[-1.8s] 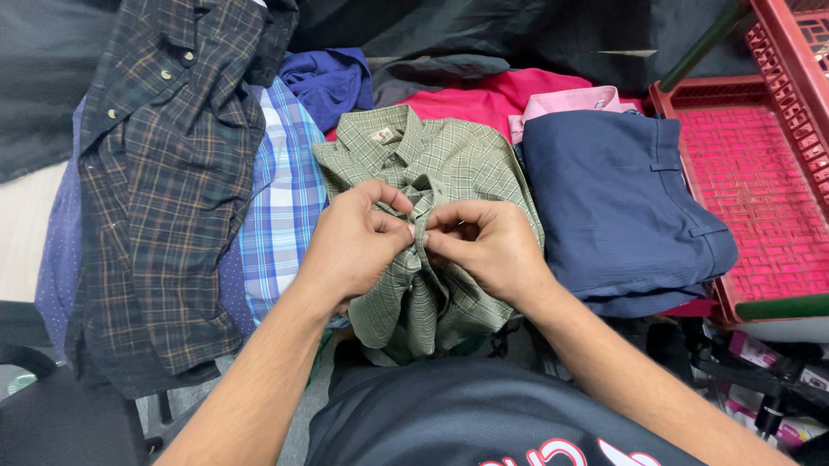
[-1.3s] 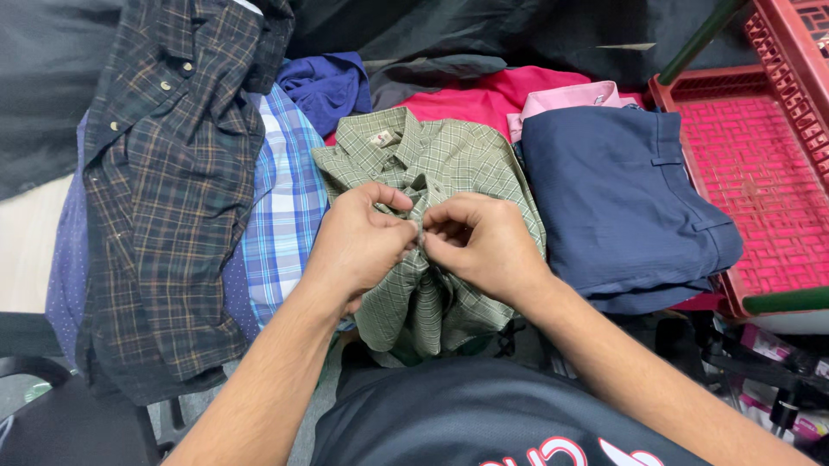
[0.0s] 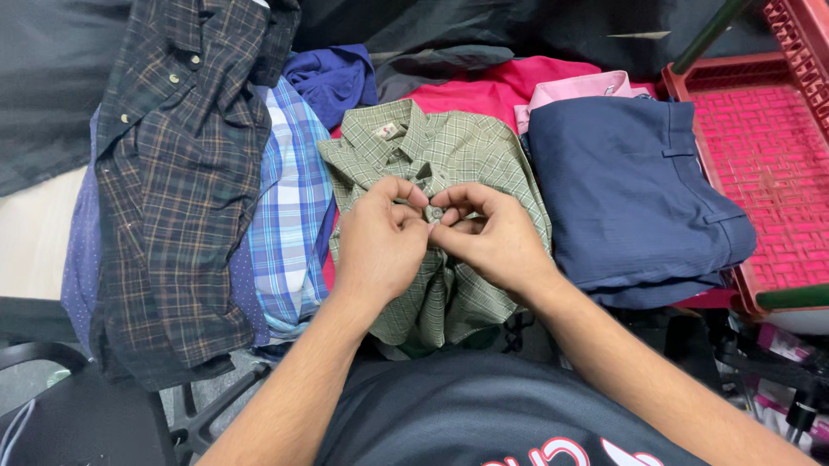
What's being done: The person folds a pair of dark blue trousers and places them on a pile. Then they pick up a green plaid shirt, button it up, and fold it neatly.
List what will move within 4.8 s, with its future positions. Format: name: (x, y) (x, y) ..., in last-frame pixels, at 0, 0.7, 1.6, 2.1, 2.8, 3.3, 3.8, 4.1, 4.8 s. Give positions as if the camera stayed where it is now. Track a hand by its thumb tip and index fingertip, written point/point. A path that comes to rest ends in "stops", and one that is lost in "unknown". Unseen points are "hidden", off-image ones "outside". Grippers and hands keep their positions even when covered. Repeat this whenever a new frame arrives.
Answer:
green plaid shirt: (434, 217) (426, 220) (433, 211) (411, 233) (384, 233) (382, 236) (382, 229) (372, 229) (380, 230)
left hand: (415, 221)/(418, 206) (448, 238)/(439, 242) (406, 261)/(400, 247) (376, 210)/(378, 182) (354, 233)/(351, 217) (365, 253)/(351, 244) (366, 250)/(364, 242) (340, 226)/(339, 219) (360, 237)/(370, 230)
right hand: (434, 230)/(435, 209) (456, 192)/(462, 185) (472, 183)/(467, 183) (443, 205)/(449, 158) (402, 211)/(403, 199) (401, 204)/(401, 198) (402, 204)/(409, 177) (386, 222)/(395, 187) (382, 224)/(395, 234)

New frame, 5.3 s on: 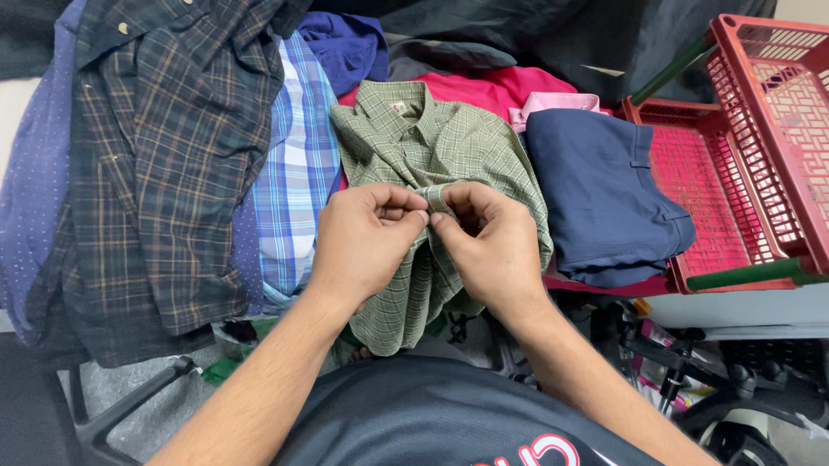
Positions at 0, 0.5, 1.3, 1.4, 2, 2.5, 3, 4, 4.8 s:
green plaid shirt: (431, 207) (436, 209) (430, 203) (427, 195) (443, 191) (460, 197) (474, 197) (453, 202) (449, 205)
left hand: (419, 215)/(422, 208) (423, 210)/(416, 203) (433, 184)/(438, 170) (437, 184)/(441, 171) (466, 185)/(468, 174) (474, 186)/(472, 175) (478, 214)/(454, 202) (436, 198)/(423, 178) (414, 210)/(403, 202)
right hand: (433, 216)/(438, 204) (434, 216)/(434, 207) (466, 193)/(457, 184) (464, 194)/(459, 186) (477, 198)/(477, 205) (492, 198)/(481, 198) (496, 220)/(492, 220) (443, 209)/(444, 197) (435, 213)/(435, 206)

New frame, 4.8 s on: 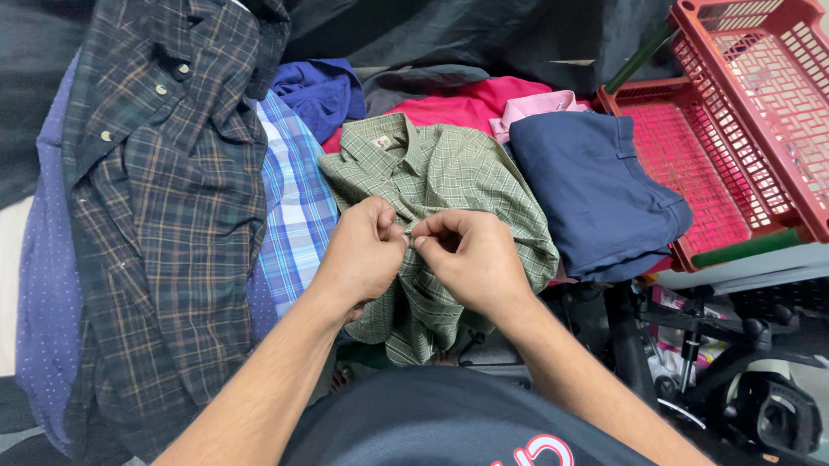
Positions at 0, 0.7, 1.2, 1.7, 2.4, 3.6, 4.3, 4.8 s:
green plaid shirt: (433, 230) (426, 237) (421, 234) (422, 230) (422, 231) (414, 233) (416, 228) (422, 226)
left hand: (399, 240)/(387, 236) (426, 239)/(422, 219) (403, 226)/(397, 213) (387, 216)/(385, 204) (393, 221)/(386, 210) (420, 217)/(418, 208) (401, 217)/(396, 214) (413, 238)/(406, 236)
right hand: (420, 241)/(419, 234) (435, 240)/(438, 218) (454, 210)/(454, 198) (458, 196)/(458, 188) (456, 211)/(458, 192) (466, 197)/(438, 177) (438, 213)/(435, 200) (431, 221)/(431, 218)

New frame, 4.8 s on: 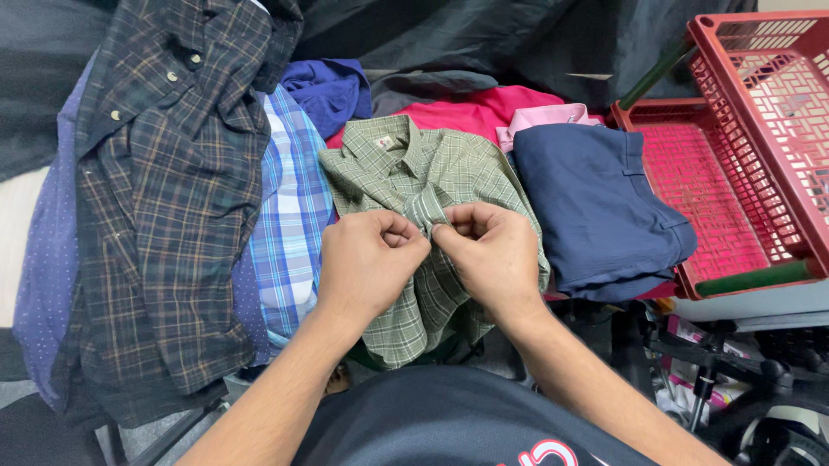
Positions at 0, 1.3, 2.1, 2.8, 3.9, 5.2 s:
left hand: (418, 241)/(412, 239) (405, 242)/(407, 246) (402, 242)/(406, 243) (402, 244)/(406, 241) (407, 225)/(413, 208) (422, 335)/(401, 324)
right hand: (438, 226)/(439, 222) (423, 235)/(418, 229) (412, 248)/(417, 232) (414, 248)/(427, 235) (421, 256)/(417, 244) (461, 328)/(446, 321)

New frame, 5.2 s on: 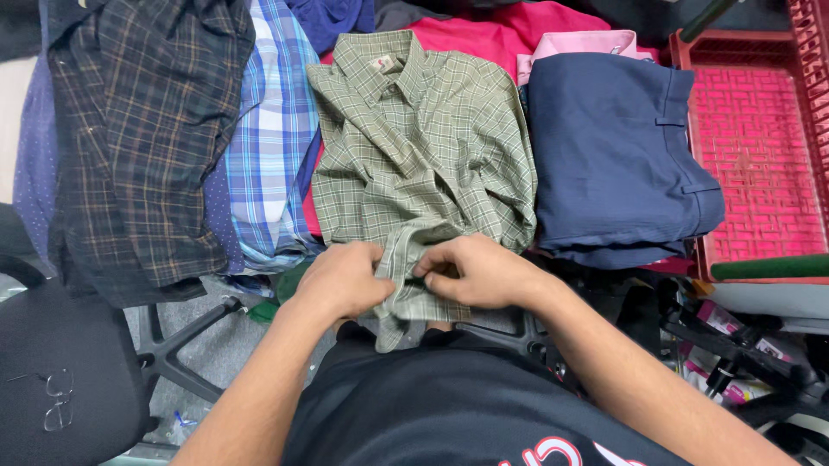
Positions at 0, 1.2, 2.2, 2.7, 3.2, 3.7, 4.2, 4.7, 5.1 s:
green plaid shirt: (421, 179) (437, 187) (447, 228) (445, 323) (450, 295) (422, 268) (422, 256) (426, 257) (424, 222)
left hand: (395, 283)/(378, 271) (353, 124)/(342, 103) (401, 205)/(407, 213) (336, 255)/(346, 244) (308, 266)/(298, 244) (273, 244)/(249, 232) (230, 216)/(224, 207) (227, 213)/(211, 204) (155, 148)/(158, 127)
right hand: (433, 282)/(421, 272) (483, 126)/(510, 88) (494, 170)/(489, 150) (533, 309)/(500, 278) (588, 207)/(576, 195) (586, 225)/(581, 210) (614, 190)/(623, 188) (648, 164)/(659, 158) (699, 97)/(717, 87)

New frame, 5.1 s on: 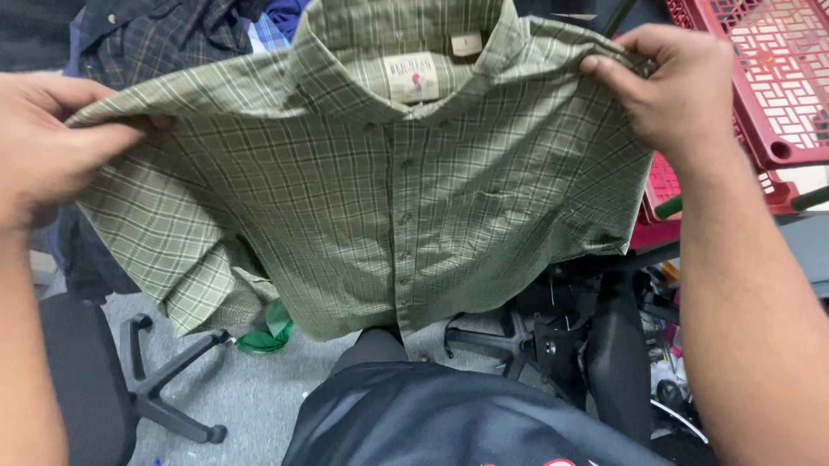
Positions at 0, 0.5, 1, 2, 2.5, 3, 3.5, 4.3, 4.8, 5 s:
green plaid shirt: (382, 188) (392, 131) (404, 163) (400, 166) (396, 166) (393, 163) (387, 169) (385, 167) (383, 164) (374, 178)
left hand: (142, 130)/(146, 114) (210, 24)/(203, 19) (279, 85)/(273, 78) (321, 221)/(301, 212) (317, 235)/(295, 228) (273, 232)/(243, 222) (266, 244)/(238, 235) (262, 218)/(244, 215) (232, 184)/(226, 184) (165, 161)/(161, 155)
right hand: (593, 66)/(607, 58) (544, 12)/outside (505, 70)/(514, 64) (494, 204)/(498, 203) (514, 225)/(538, 225) (517, 213)/(523, 225) (508, 206)/(498, 207) (521, 197)/(509, 198) (523, 160)/(511, 154) (568, 131)/(555, 128)

